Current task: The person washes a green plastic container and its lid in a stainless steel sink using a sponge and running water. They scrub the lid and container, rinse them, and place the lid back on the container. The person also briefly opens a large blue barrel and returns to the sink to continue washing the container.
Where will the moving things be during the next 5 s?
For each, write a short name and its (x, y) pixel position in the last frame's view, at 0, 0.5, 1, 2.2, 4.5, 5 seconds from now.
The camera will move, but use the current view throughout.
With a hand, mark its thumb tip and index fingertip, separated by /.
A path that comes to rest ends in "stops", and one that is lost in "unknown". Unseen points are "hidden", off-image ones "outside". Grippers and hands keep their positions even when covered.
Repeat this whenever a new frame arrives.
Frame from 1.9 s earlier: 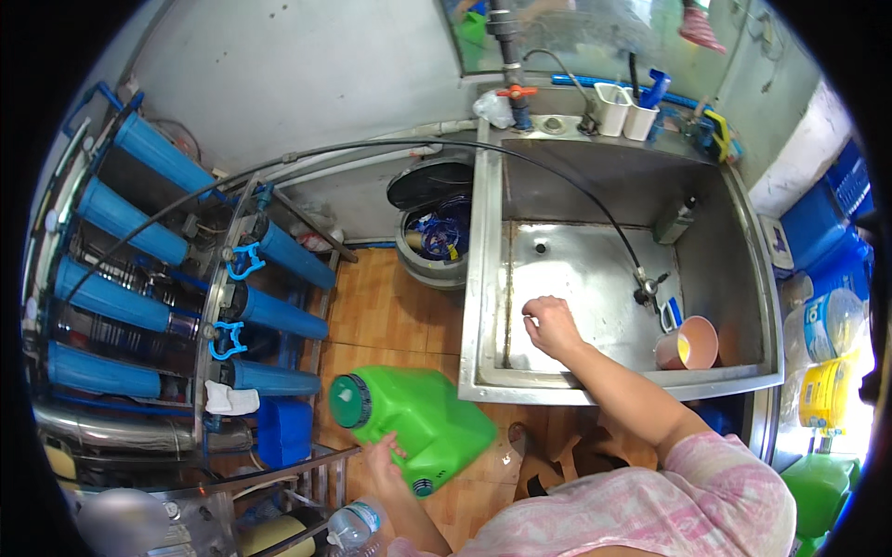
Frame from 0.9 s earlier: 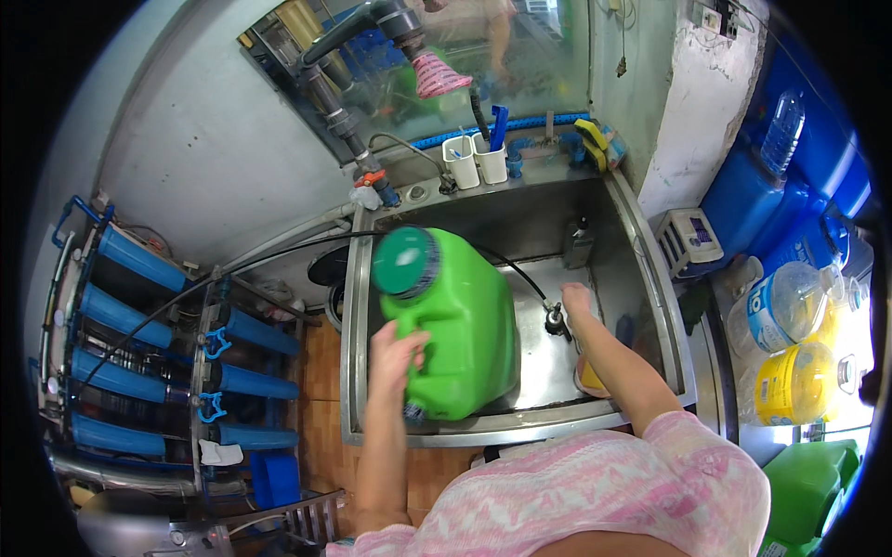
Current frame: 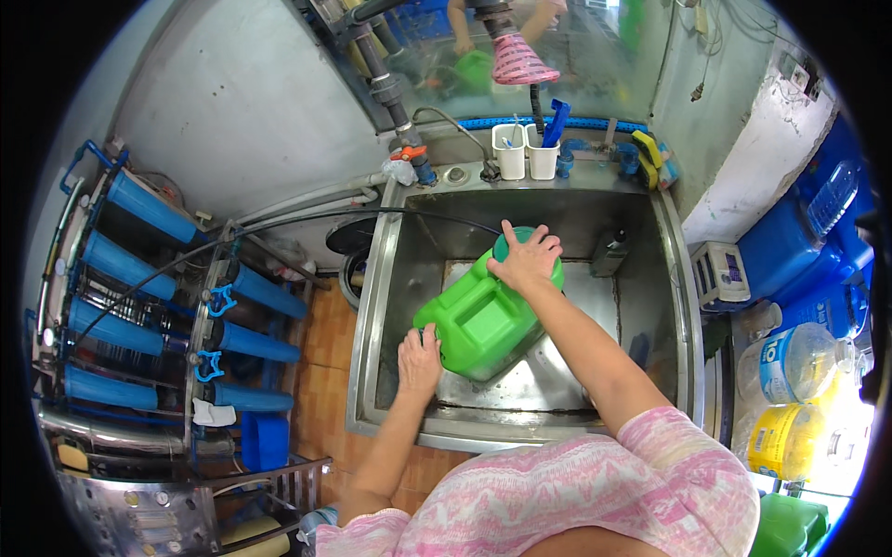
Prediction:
green plastic water container: (484, 315) (485, 315) (481, 319) (484, 326) (481, 355) (493, 358)
large round dark green lid: (519, 245) (511, 254) (513, 260) (523, 278) (518, 273) (515, 278)
small dark screw cap: hidden hidden (426, 322) (426, 348) (424, 389) (495, 289)
left hand: (439, 344)/(431, 326) (429, 317)/(421, 317) (429, 321)/(419, 317) (443, 347)/(428, 348) (431, 391)/(425, 374) (505, 308)/(487, 294)
right hand: (495, 263)/(511, 225) (506, 274)/(507, 238) (506, 275)/(512, 239) (504, 286)/(525, 248) (549, 285)/(543, 281) (543, 289)/(546, 270)

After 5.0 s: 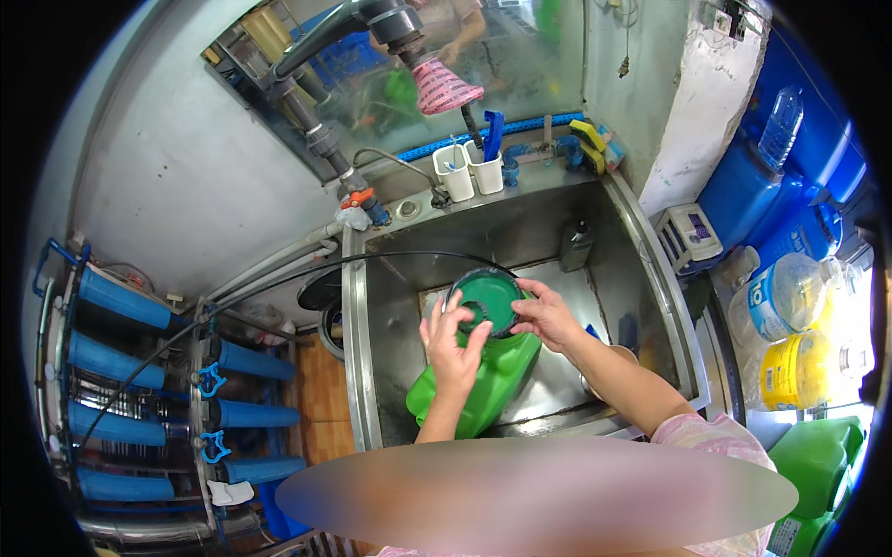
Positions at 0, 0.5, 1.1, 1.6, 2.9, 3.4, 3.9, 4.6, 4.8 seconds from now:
green plastic water container: (485, 382) (481, 363) (481, 317) (481, 317) hidden hidden hidden hidden hidden
large round dark green lid: (486, 301) (549, 177) (512, 234) hidden hidden hidden hidden hidden hidden
small dark screw cap: (471, 315) (554, 172) hidden hidden hidden hidden hidden hidden hidden
left hand: (485, 331)/(464, 322) (469, 389)/(448, 385) (476, 424)/(473, 425) outside outside outside unknown
right hand: (517, 301)/(516, 282) (556, 193)/(575, 186) (459, 413)/(452, 407) outside outside unknown

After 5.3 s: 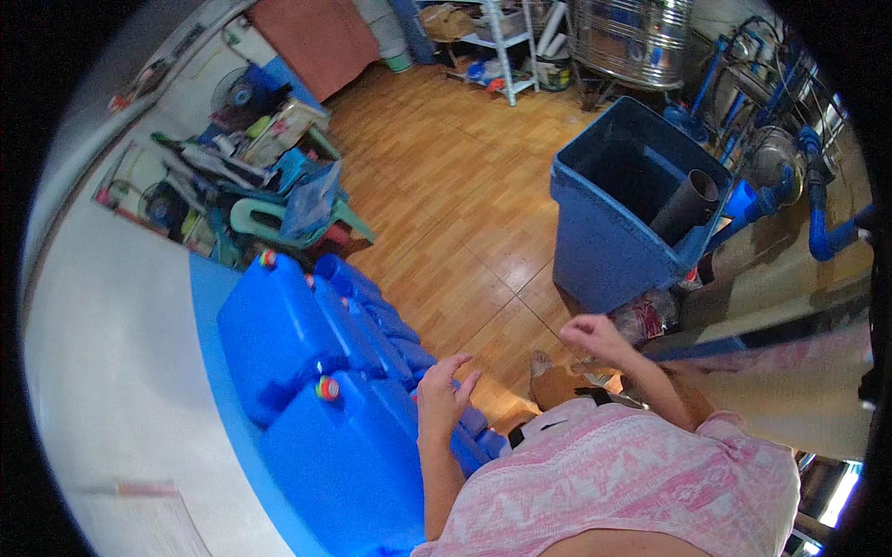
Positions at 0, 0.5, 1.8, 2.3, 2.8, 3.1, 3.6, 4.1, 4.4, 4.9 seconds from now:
left hand: (475, 373)/(465, 358) (517, 239)/(513, 225) (450, 154)/(449, 145) (410, 89)/(411, 84) (370, 104)/(367, 106) (351, 97)/(349, 99) (356, 55)/(356, 55) (352, 37)/(352, 36) (363, 23)/(364, 21) (380, 4)/outside
right hand: (566, 330)/(566, 334) (599, 305)/(597, 309) (553, 108)/(557, 101) (476, 70)/(479, 72) (398, 49)/(398, 50) (382, 51)/(383, 52) (387, 31)/(387, 29) (387, 14)/(387, 10) (404, 1)/outside outside

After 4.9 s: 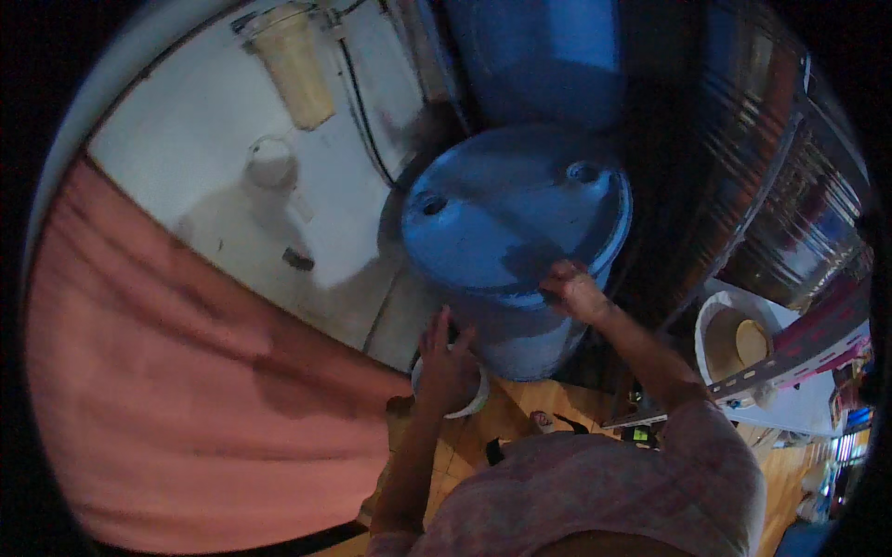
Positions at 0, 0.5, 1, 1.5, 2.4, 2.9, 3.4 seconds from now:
round blue barrel lid: (513, 212) (503, 189) (489, 151) (513, 103) (519, 108) (508, 136) (501, 166)
left hand: (470, 360)/(473, 329) (447, 234)/(453, 209) (441, 161)/(449, 139) (435, 109)/(439, 82) (441, 98)/(441, 74) (436, 118)/(443, 103) (441, 157)/(458, 140)
right hand: (559, 306)/(542, 285) (567, 238)/(547, 204) (573, 168)/(557, 130) (582, 109)/(582, 79) (627, 100)/(637, 77) (613, 137)/(622, 110) (591, 175)/(599, 139)

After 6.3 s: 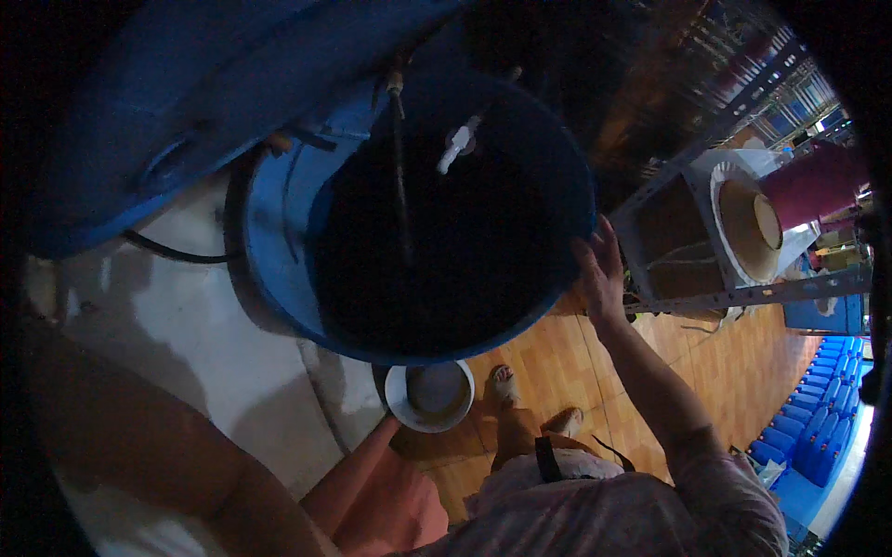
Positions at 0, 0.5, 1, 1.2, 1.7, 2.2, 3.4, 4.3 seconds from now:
round blue barrel lid: hidden (433, 74) (431, 192) (431, 188) (416, 186) hidden hidden hidden
right hand: (580, 249)/(594, 219) (637, 366)/(635, 355) (674, 421)/(671, 417) (677, 434)/(676, 430) (689, 444)/(688, 439) (733, 451)/(731, 452) (798, 421)/(797, 419) (848, 386)/(847, 385)

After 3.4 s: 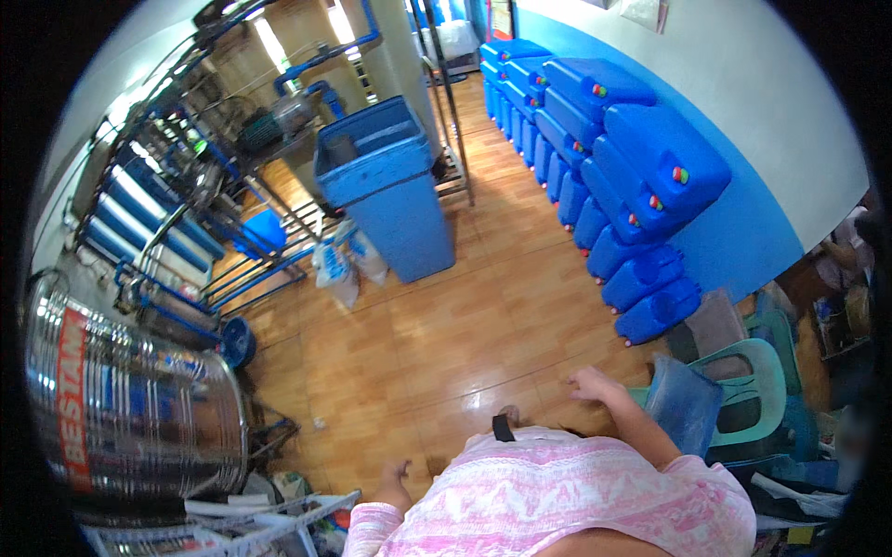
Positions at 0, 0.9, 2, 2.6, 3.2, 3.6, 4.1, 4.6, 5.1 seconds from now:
left hand: (410, 459)/(409, 462) (459, 265)/(448, 274) (456, 87)/(457, 74) (433, 62)/(427, 51) (392, 76)/(375, 73) (371, 86)/(364, 91) (356, 110)/(357, 115) (339, 117)/(342, 119) (271, 118)/(263, 123)
right hand: (571, 396)/(572, 382) (539, 123)/(538, 122) (523, 24)/(522, 24) (475, 11)/(475, 11) (397, 44)/(392, 47) (380, 54)/(378, 58) (341, 65)/(338, 68) (292, 80)/(289, 84) (266, 92)/(265, 93)

